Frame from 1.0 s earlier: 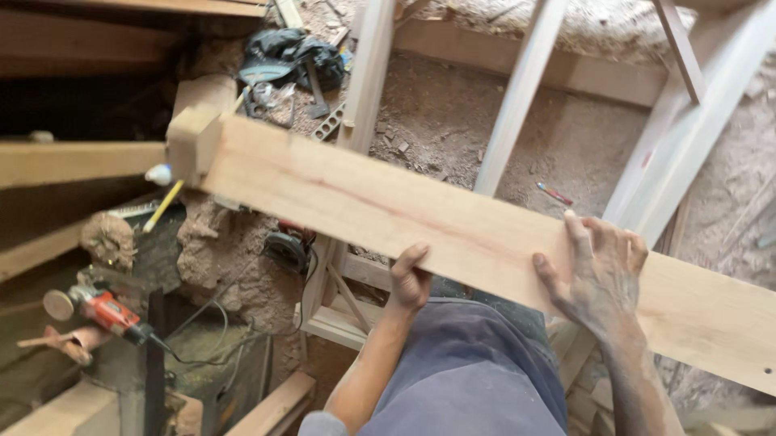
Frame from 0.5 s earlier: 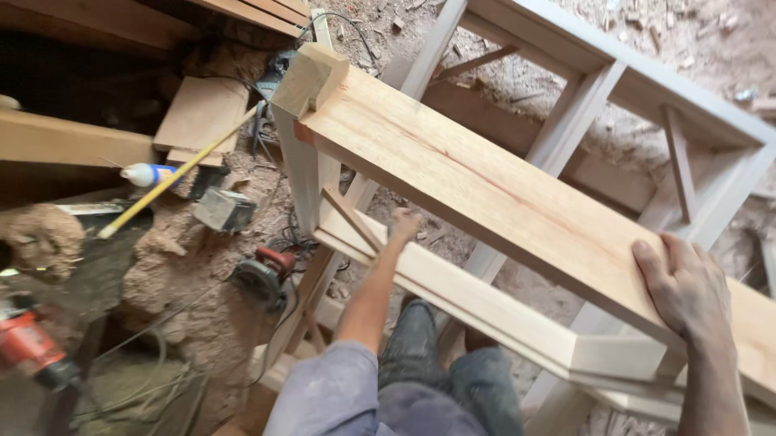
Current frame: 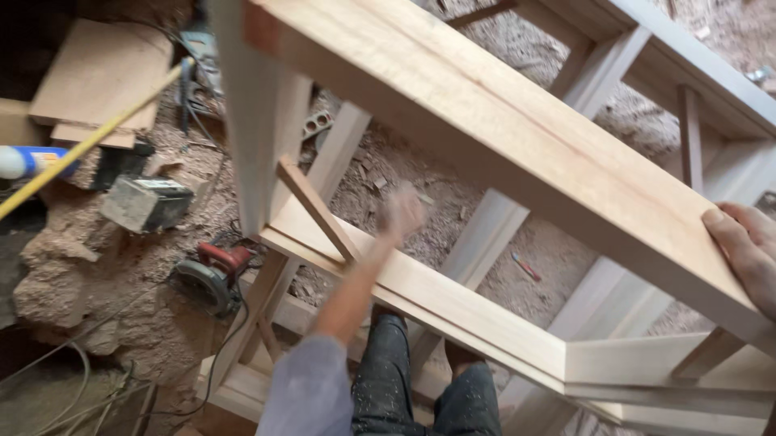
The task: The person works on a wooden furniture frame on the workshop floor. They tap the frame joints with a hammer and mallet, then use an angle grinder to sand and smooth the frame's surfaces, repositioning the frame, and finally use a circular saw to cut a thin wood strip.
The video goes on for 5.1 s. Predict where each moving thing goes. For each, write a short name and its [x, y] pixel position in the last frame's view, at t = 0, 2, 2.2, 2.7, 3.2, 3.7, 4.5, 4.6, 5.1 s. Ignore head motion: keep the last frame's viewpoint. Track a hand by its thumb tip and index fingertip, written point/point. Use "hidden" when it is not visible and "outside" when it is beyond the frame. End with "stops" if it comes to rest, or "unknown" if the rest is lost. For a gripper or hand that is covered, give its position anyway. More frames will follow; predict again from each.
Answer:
narrow wooden frame with diagonal braces: [497, 157] [410, 267] [396, 251] [383, 245] [425, 274] [431, 297] [446, 289] stops
red-handled circular saw: [212, 279] [212, 279] [212, 279] [212, 279] [208, 279] [128, 364] [268, 313] [283, 296] [292, 265]
left hand: [423, 207]/[408, 199] [465, 282]/[454, 278] [475, 283]/[468, 279] [229, 297]/[229, 300] [221, 271]/[195, 287] [152, 385]/[122, 398] [257, 378]/[259, 347] [262, 345]/[259, 312] [260, 252]/[246, 224]

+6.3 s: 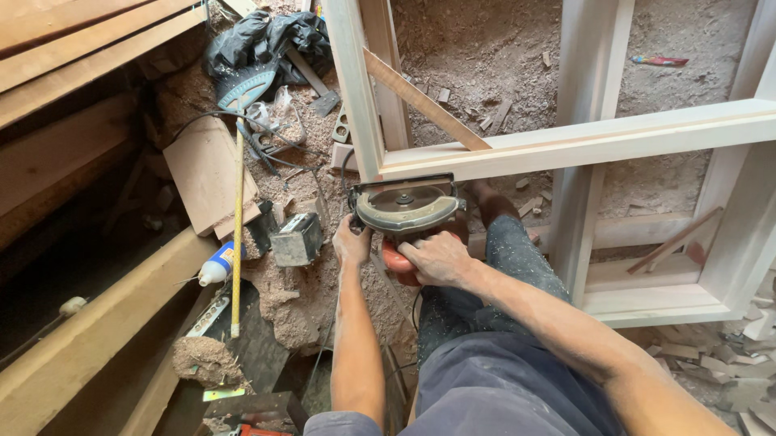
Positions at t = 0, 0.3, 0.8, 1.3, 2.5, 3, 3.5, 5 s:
red-handled circular saw: [406, 218] [401, 219] [387, 220] [337, 227] [476, 286] [404, 244] [361, 232] outside
left hand: [373, 220]/[354, 212] [370, 221]/[350, 213] [359, 224]/[337, 215] [313, 231]/[300, 220] [474, 339]/[502, 272] [391, 294]/[409, 215] [364, 286]/[369, 204] outside
right hand: [415, 264]/[410, 252] [409, 266]/[405, 254] [394, 268]/[389, 255] [342, 287]/[320, 259] [507, 330]/[469, 326] [441, 298]/[405, 288] [413, 278]/[379, 273] outside

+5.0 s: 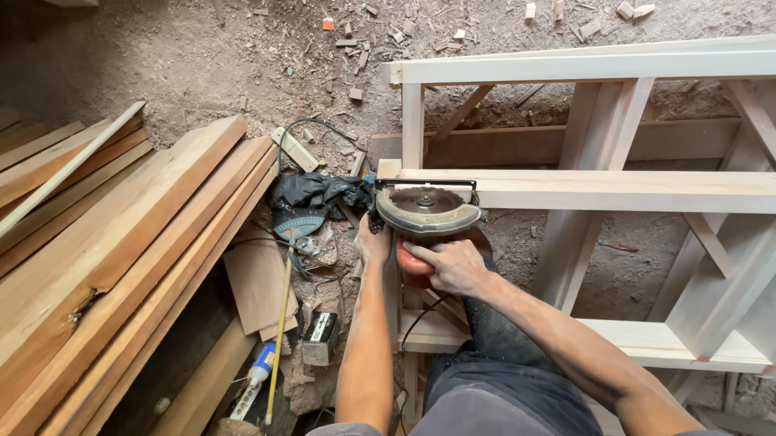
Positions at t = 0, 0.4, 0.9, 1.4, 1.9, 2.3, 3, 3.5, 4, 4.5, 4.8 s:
red-handled circular saw: [424, 222] [423, 224] [413, 225] [396, 224] [347, 229] [355, 339] outside [380, 367] [432, 214] [426, 221] [425, 222]
left hand: [391, 216]/[370, 206] [384, 215]/[372, 210] [376, 213]/[359, 208] [362, 215]/[348, 210] [311, 231]/[297, 226] [342, 369]/[325, 319] outside/[364, 431] [408, 383]/[410, 365] [386, 243]/[368, 227] [386, 210]/[373, 205] [386, 212]/[369, 208]
right hand: [434, 272]/[406, 244] [432, 276]/[420, 255] [421, 275]/[412, 257] [401, 276]/[395, 256] [353, 291]/[328, 263] [385, 391]/[351, 383] outside [438, 402]/[413, 399] [448, 261]/[419, 240] [438, 276]/[409, 249] [431, 276]/[417, 256]

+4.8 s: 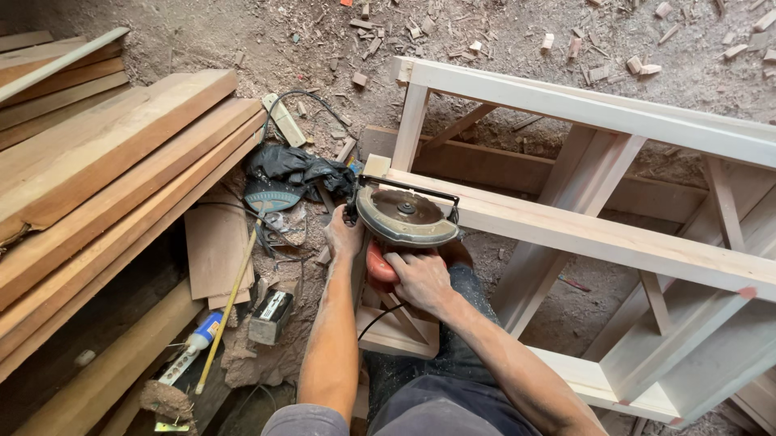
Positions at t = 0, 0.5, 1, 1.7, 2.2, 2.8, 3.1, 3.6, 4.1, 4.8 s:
red-handled circular saw: [404, 224] [394, 223] [385, 221] [375, 219] [371, 219] [361, 218] [354, 214] [365, 231] [352, 362] outside
left hand: [367, 206]/[351, 198] [360, 203]/[343, 194] [352, 203]/[334, 195] [342, 199]/[324, 192] [339, 199]/[322, 191] [331, 198]/[315, 190] [323, 196]/[308, 187] [327, 217]/[304, 207] [334, 386]/[324, 346] outside
right hand: [399, 279]/[389, 257] [390, 275]/[384, 256] [379, 275]/[373, 253] [368, 270]/[359, 246] [364, 271]/[359, 250] [354, 268]/[347, 247] [340, 266]/[336, 245] [369, 292]/[356, 270] [357, 407]/[345, 399] outside

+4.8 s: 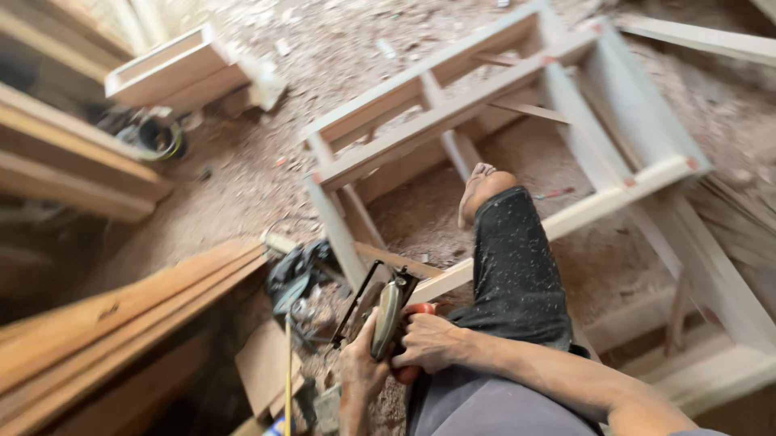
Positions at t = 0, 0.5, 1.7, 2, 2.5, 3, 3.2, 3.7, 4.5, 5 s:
red-handled circular saw: [386, 317] [453, 304] [645, 370] [639, 375] [633, 406] [575, 396] [569, 400] [601, 389] [570, 320] [660, 219]
left hand: [391, 345]/[374, 304] [449, 336]/[471, 300] [415, 369]/[388, 350] [398, 340]/[375, 330] [501, 219]/[499, 196] [414, 144]/[409, 147] [396, 139]/[391, 144] [420, 135]/[419, 135] [434, 112]/[431, 116] [611, 93]/[596, 96]
right hand: [419, 364]/[407, 362] [480, 373]/[455, 356] [626, 357]/[631, 361] [620, 372]/[621, 345] [615, 379]/[627, 400] [578, 378]/[583, 405] [576, 392]/[581, 417] [615, 392]/[632, 415] [564, 308]/[577, 320] [650, 209]/[667, 217]

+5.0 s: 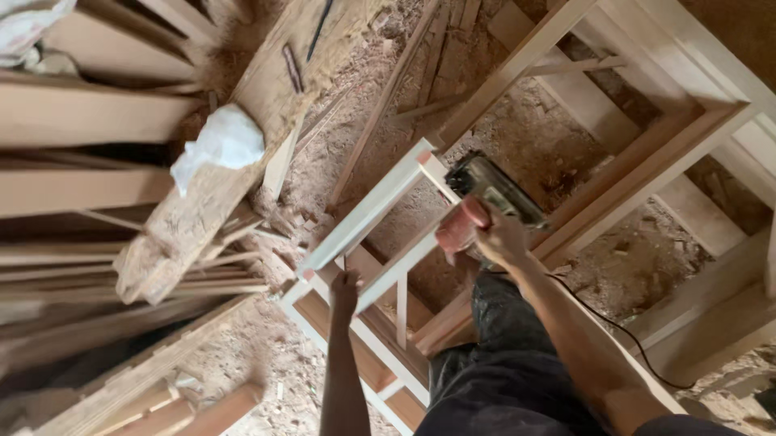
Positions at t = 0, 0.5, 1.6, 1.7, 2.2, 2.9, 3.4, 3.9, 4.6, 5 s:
red-handled circular saw: [485, 206] [437, 197] [426, 202] [424, 200] [422, 196] [410, 180] [403, 168] [400, 259] outside outside
left hand: [356, 271]/[359, 277] [398, 194]/[387, 184] [398, 184]/[387, 171] [398, 183]/[386, 171] [395, 180]/[383, 168] [382, 169]/[371, 156] [373, 157]/[358, 143] [385, 285]/[367, 235] outside outside
right hand: [478, 222]/[480, 197] [420, 214]/[419, 191] [406, 224]/[409, 202] [404, 224]/[408, 202] [402, 219]/[404, 197] [388, 201]/[392, 176] [390, 190]/[385, 167] [413, 321]/[397, 307] outside outside

